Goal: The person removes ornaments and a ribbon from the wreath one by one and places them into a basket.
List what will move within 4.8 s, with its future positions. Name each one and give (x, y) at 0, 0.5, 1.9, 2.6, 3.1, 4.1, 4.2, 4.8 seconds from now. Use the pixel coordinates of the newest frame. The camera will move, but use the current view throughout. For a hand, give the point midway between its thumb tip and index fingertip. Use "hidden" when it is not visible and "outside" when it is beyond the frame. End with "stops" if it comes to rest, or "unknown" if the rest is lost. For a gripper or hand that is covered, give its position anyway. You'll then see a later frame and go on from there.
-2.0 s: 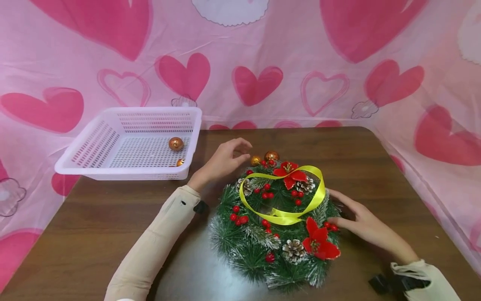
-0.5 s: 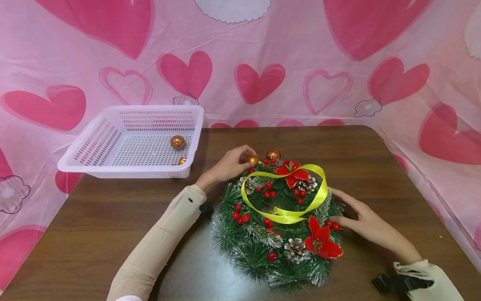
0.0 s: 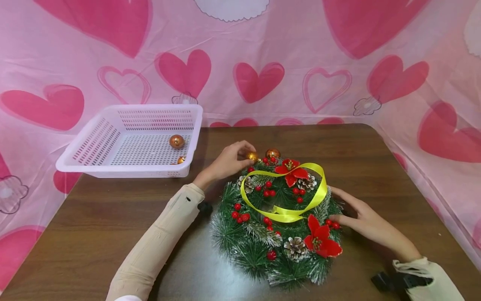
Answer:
small gold ball ornament: (252, 156) (254, 155) (253, 148) (244, 136) (226, 124) (180, 124) (181, 126) (173, 131)
left hand: (255, 157) (257, 155) (255, 149) (245, 136) (226, 123) (178, 123) (178, 124) (171, 128)

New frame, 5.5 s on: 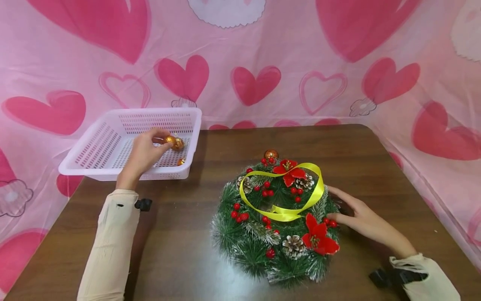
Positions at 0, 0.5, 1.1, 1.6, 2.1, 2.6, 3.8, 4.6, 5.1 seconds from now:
small gold ball ornament: (171, 141) (171, 144) (174, 155) (178, 156) stops
left hand: (168, 140) (169, 142) (170, 145) (169, 142) (180, 140) (208, 142) (260, 144) (272, 151) (272, 153)

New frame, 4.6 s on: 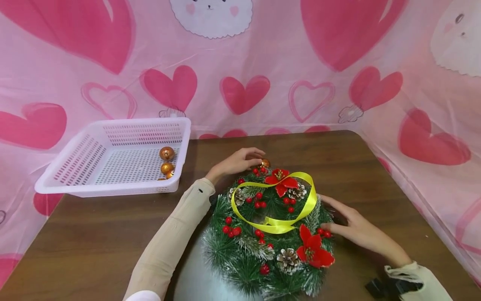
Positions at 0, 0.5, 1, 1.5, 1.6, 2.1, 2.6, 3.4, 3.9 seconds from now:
shiny copper ball ornament: (265, 164) (264, 164) (263, 164) (261, 159) (261, 157) (258, 154) (258, 150) (259, 147) (261, 142)
left hand: (264, 159) (264, 161) (263, 164) (264, 158) (263, 157) (261, 152) (261, 149) (262, 145) (263, 141)

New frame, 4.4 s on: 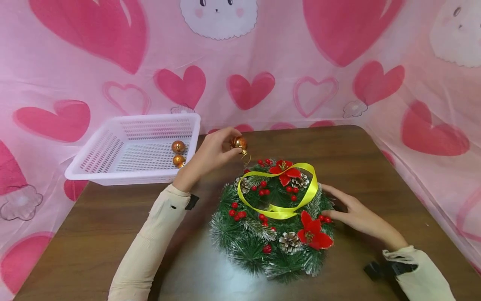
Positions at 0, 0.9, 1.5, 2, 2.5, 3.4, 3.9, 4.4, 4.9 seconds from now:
shiny copper ball ornament: (240, 144) (177, 143) (164, 143) (157, 145) (158, 148) (165, 163) stops
left hand: (240, 142) (178, 143) (162, 138) (157, 144) (156, 147) (162, 145) (189, 150) (227, 172) (248, 192)
right hand: (322, 199) (322, 199) (321, 199) (322, 199) (322, 199) (321, 199) (322, 199) (322, 195) (304, 186)

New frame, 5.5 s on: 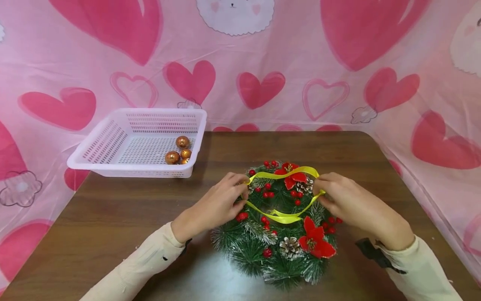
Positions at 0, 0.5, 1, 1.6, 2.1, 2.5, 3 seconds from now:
yellow satin ribbon: (284, 194) (286, 188) (286, 179) (266, 171) (245, 158) (223, 152) (198, 141)
left hand: (245, 203) (247, 196) (241, 189) (225, 175) (201, 161) (179, 151) (156, 135)
right hand: (317, 201) (321, 191) (325, 186) (307, 189) (282, 176) (259, 166) (229, 142)

